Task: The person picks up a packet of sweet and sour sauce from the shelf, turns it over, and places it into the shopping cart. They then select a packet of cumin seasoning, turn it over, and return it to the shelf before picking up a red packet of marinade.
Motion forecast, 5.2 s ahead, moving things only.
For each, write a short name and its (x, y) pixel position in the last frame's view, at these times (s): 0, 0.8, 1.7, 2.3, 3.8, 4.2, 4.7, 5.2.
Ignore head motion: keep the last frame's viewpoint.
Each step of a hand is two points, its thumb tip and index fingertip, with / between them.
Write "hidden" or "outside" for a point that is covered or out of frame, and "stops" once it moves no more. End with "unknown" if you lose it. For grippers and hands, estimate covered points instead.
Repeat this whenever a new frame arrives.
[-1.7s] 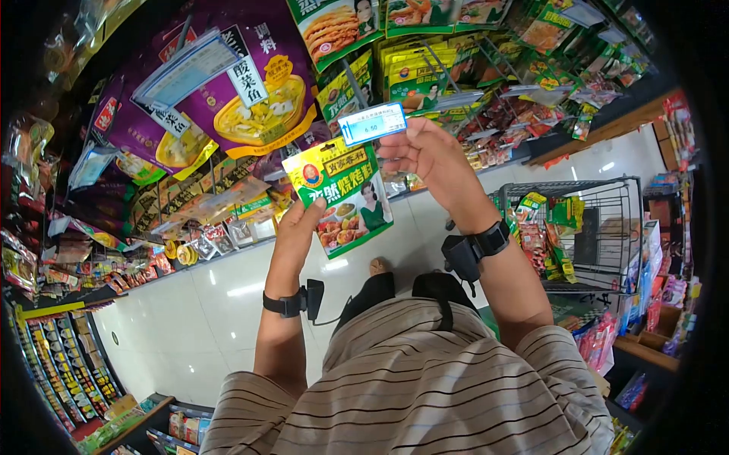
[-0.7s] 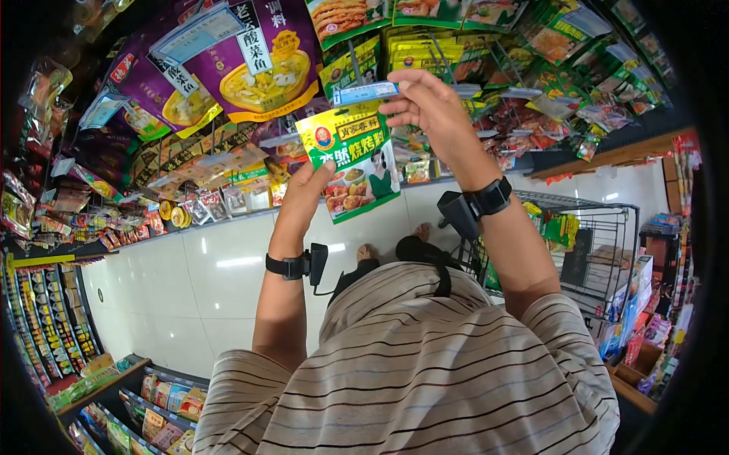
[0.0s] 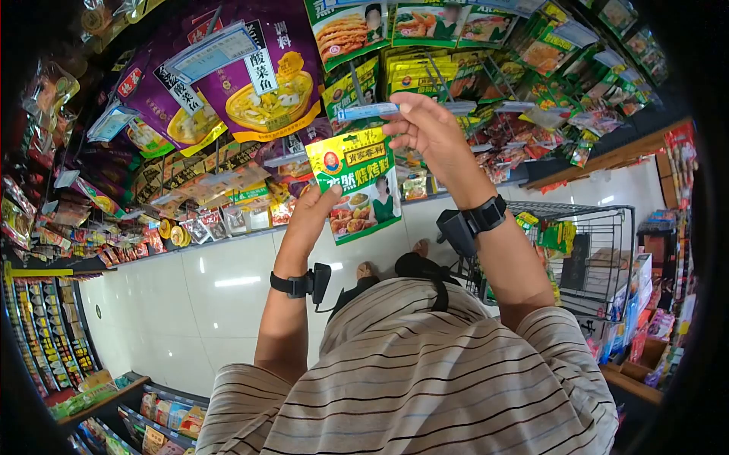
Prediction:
green and yellow cumin barbecue seasoning packet: (354, 184) (356, 157) (357, 140) (358, 129) (355, 104) stops
left hand: (338, 188)/(344, 183) (341, 155)/(348, 154) (346, 141)/(350, 136) (344, 138)/(349, 134) (360, 181)/(360, 182) (442, 241)/(432, 241) (504, 271)/(493, 268) (504, 274)/(493, 270)
right hand: (407, 105)/(393, 100) (406, 101)/(392, 100) (411, 107)/(396, 103) (418, 133)/(399, 130) (486, 241)/(473, 237) (545, 259)/(536, 256) (590, 257)/(584, 253) (599, 243)/(593, 239)

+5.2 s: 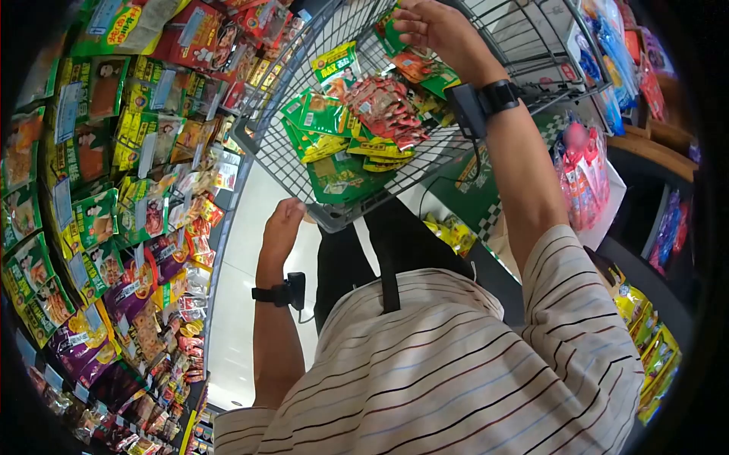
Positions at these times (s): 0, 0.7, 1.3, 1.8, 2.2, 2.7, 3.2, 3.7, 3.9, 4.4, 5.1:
red marinade packet: (377, 102) (377, 102) (365, 102) (297, 142) (215, 240) (172, 280) (138, 305) (93, 360) (79, 395) (71, 411) (66, 405)
left hand: (301, 206)/(297, 203) (302, 208)/(303, 205) (301, 210)/(300, 208) (313, 186)/(283, 149) (227, 246)/(240, 230) (174, 300)/(183, 280) (163, 328)/(156, 299) (123, 381)/(111, 358) (109, 415)/(91, 393) (102, 430)/(85, 411) (100, 427)/(85, 406)
right hand: (415, 6)/(401, 8) (412, 115)/(401, 106) (381, 99)/(385, 100) (328, 117)/(312, 127) (221, 226)/(205, 208) (198, 296)/(202, 281) (161, 332)/(158, 311) (127, 390)/(112, 366) (110, 420)/(92, 400) (99, 436)/(83, 416) (97, 433)/(83, 414)

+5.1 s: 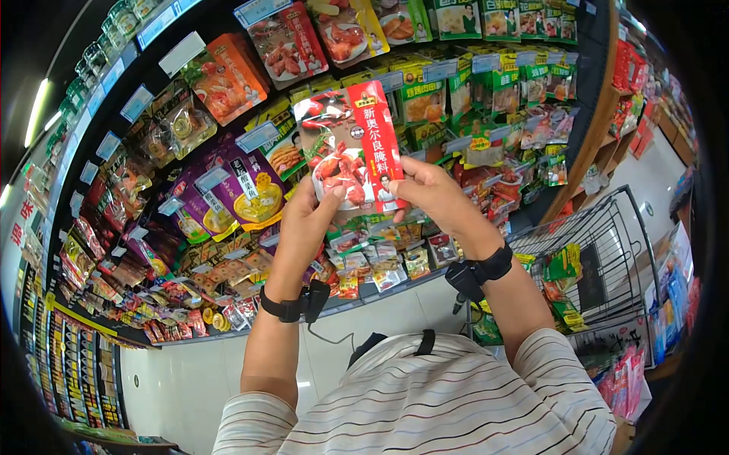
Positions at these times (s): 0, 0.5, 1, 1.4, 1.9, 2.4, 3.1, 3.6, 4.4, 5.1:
red marinade packet: (350, 149) (347, 140) (335, 131) (323, 101) (316, 103) (314, 106) (296, 91) (279, 84) (228, 108) (224, 122)
left hand: (340, 189)/(338, 177) (339, 178)/(334, 171) (323, 165)/(321, 159) (307, 131)/(309, 135) (302, 133)/(304, 133) (298, 139)/(303, 140) (279, 118)/(289, 125) (264, 109)/(274, 112) (252, 133)/(293, 110) (250, 147)/(285, 127)
right hand: (388, 183)/(375, 173) (384, 174)/(373, 167) (372, 159)/(358, 152) (357, 123)/(347, 120) (350, 124)/(342, 123) (348, 126)/(340, 123) (335, 91)/(331, 98) (317, 78)/(316, 85) (276, 180)/(250, 153) (274, 202)/(247, 181)

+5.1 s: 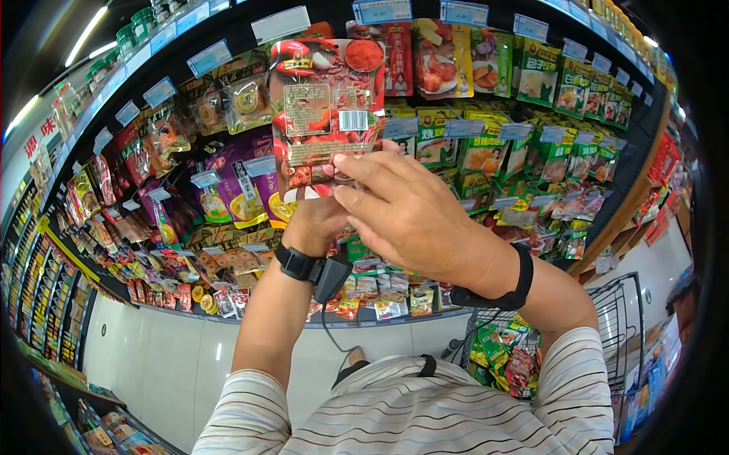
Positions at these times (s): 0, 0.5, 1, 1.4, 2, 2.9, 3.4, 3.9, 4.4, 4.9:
red marinade packet: (327, 117) (327, 121) (341, 144) (363, 151) (367, 171) (371, 135) (326, 100) (328, 91) (323, 87) (330, 81)
left hand: (340, 152)/(381, 145) (347, 159)/(377, 152) (328, 159)/(345, 170) (337, 181)/(344, 188) (356, 203)/(362, 198) (357, 155)/(361, 155) (313, 122)/(320, 118) (315, 109)/(322, 107) (310, 103)/(317, 102) (313, 96)/(320, 102)
right hand: (363, 222)/(345, 192) (362, 226)/(349, 194) (378, 212)/(362, 192) (401, 191)/(390, 196) (405, 206)/(394, 212) (408, 163)/(396, 176) (403, 145)/(392, 157) (417, 110)/(409, 120) (428, 75)/(422, 82) (424, 45)/(421, 44)

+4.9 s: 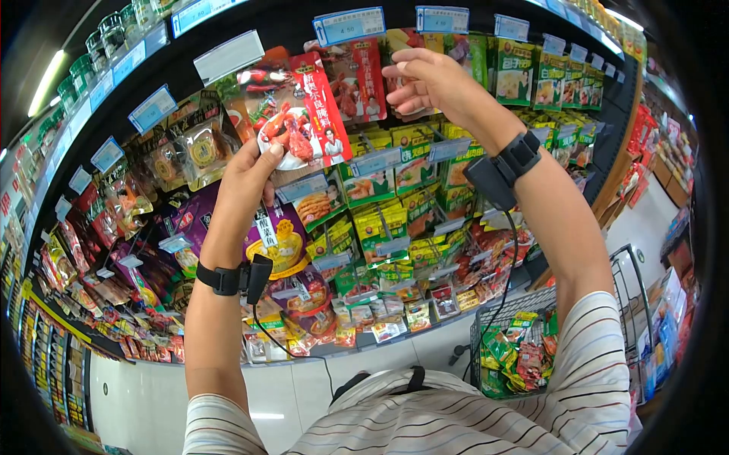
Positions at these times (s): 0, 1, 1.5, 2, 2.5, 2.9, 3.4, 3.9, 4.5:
red marinade packet: (294, 116) (313, 112) (331, 106) (339, 97) (351, 85) (350, 87) (338, 90) stops
blue and white price tag: (349, 26) (349, 24) (352, 22) (353, 7) (350, 7) (353, 11) (363, 23) hidden hidden
left hand: (278, 143)/(287, 147) (296, 141)/(304, 133) (313, 133)/(322, 126) (324, 125)/(332, 121) (338, 108)/(344, 111) (340, 105)/(343, 118) (329, 123)/(319, 122) (441, 312)/(439, 308) (454, 366)/(442, 375)
right hand: (403, 63)/(396, 60) (410, 15)/(392, 28) (404, 15)/(384, 20) outside/(384, 7) (414, 2)/(390, 11) (412, 9)/(393, 19) (444, 101)/(421, 103) (506, 308)/(489, 308) (498, 377)/(491, 376)

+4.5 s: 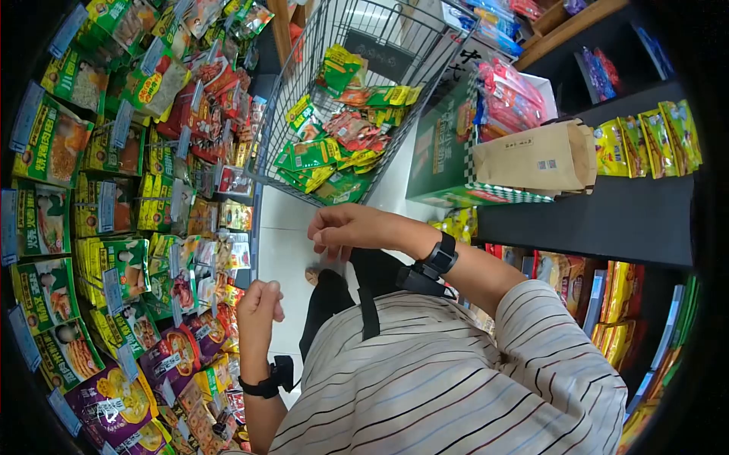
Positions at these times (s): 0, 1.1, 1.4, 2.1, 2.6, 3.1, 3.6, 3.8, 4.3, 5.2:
green and yellow tea egg seasoning packet: (379, 97) (379, 97) (380, 94) (374, 93) (365, 75) (278, 205) (193, 303) (187, 318) (185, 340) (213, 330)
left hand: (273, 282)/(279, 298) (313, 209)/(320, 220) (311, 211)/(318, 221) (314, 202)/(320, 209) (311, 147)/(281, 130) (245, 253)/(255, 243) (184, 362)/(185, 341) (182, 384)/(182, 365) (195, 396)/(189, 377) (220, 381)/(220, 365)
right hand: (318, 239)/(314, 239) (387, 106)/(387, 107) (389, 111)/(387, 112) (388, 88)/(389, 90) (373, 54)/(377, 54) (212, 114)/(199, 120) (189, 323)/(192, 313) (184, 338)/(186, 330) (188, 371)/(186, 357) (222, 345)/(220, 337)

